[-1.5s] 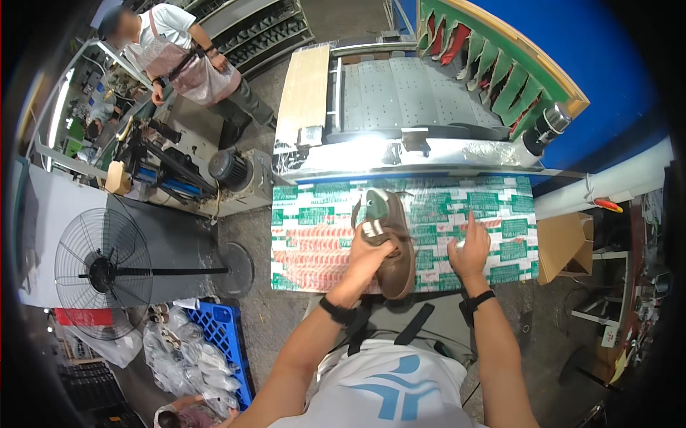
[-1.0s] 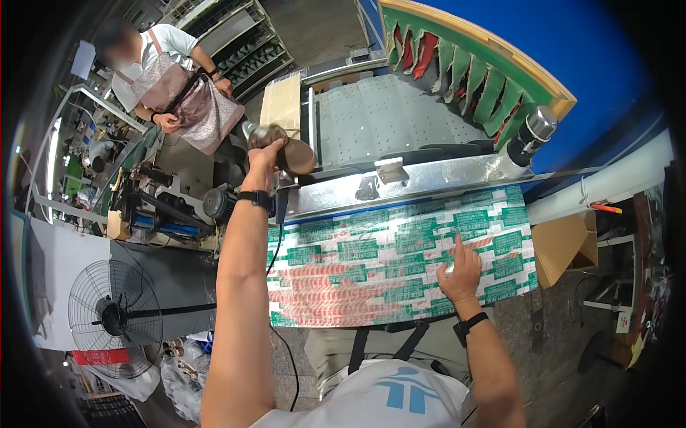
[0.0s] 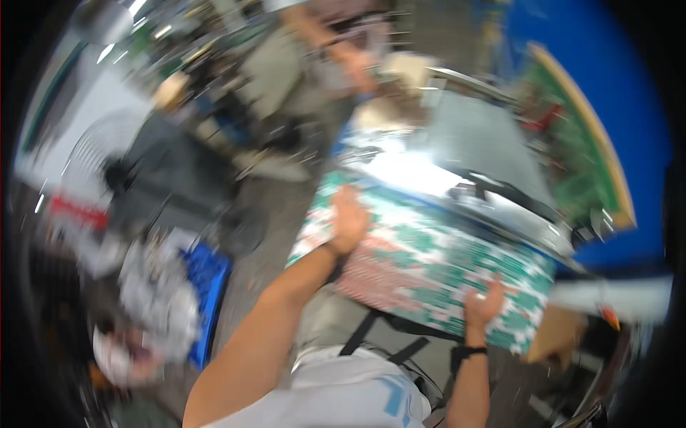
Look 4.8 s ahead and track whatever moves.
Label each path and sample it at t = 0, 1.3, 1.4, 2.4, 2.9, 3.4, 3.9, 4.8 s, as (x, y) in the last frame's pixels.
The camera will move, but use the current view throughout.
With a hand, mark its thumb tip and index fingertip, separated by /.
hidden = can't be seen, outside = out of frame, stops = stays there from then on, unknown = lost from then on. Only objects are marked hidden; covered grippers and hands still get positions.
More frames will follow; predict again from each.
left hand: (362, 209)/(354, 188) (377, 198)/(362, 180) (376, 198)/(361, 180) (374, 198)/(360, 180) (374, 199)/(359, 180) (374, 201)/(360, 181) (368, 203)/(355, 185) (374, 199)/(361, 181)
right hand: (478, 291)/(493, 278) (492, 279)/(511, 263) (492, 279)/(511, 262) (490, 279)/(510, 264) (490, 279)/(511, 264) (488, 281)/(509, 264) (484, 285)/(505, 266) (489, 279)/(509, 263)

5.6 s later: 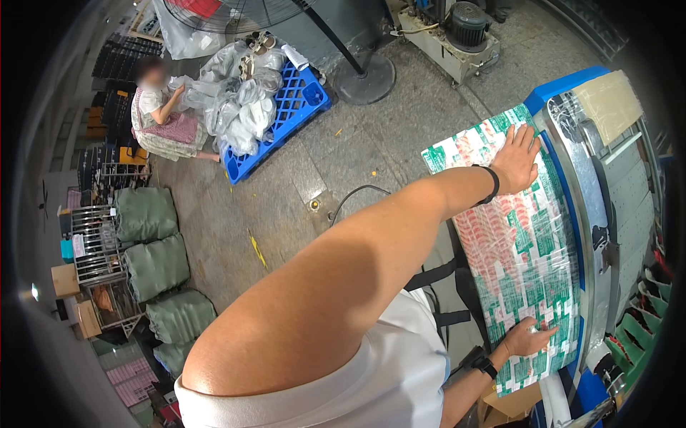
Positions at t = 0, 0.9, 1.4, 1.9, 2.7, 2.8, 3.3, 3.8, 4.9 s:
left hand: (535, 167)/(536, 140) (535, 167)/(535, 139) (535, 167)/(535, 139) (533, 164)/(533, 136) (523, 156)/(528, 132) (525, 160)/(531, 135) (520, 141)/(524, 120) (508, 137)/(517, 117) (500, 131)/(507, 109)
right hand: (539, 322)/(559, 327) (539, 322)/(559, 327) (538, 323)/(558, 327) (538, 320)/(559, 323) (532, 318)/(555, 332) (532, 321)/(554, 333) (539, 307)/(557, 320) (540, 298)/(559, 316) (554, 320)/(555, 318)

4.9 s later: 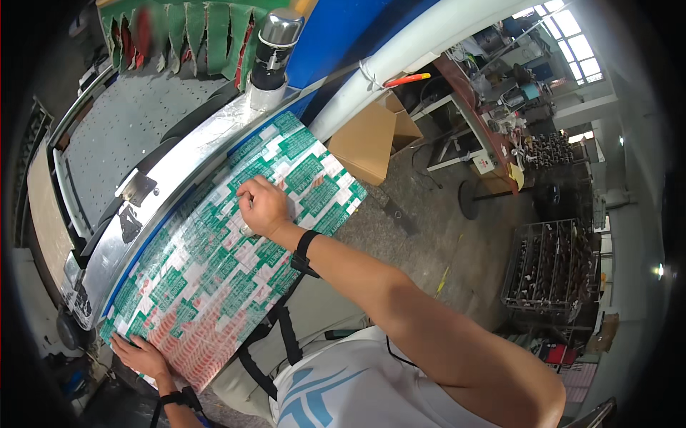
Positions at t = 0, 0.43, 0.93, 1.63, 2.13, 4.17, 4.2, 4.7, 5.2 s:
right hand: (246, 194)/(243, 195) (245, 192)/(242, 194) (245, 191)/(242, 194) (244, 192)/(242, 193) (245, 193)/(241, 194) (266, 176)/(262, 168) stops

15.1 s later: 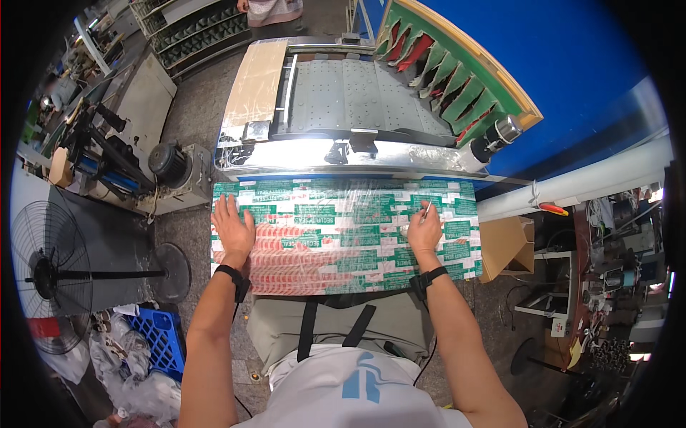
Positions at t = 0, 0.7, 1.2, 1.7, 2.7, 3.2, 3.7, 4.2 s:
right hand: (422, 212)/(423, 205) (422, 212)/(424, 205) (421, 212)/(432, 199) (417, 212)/(442, 197) stops

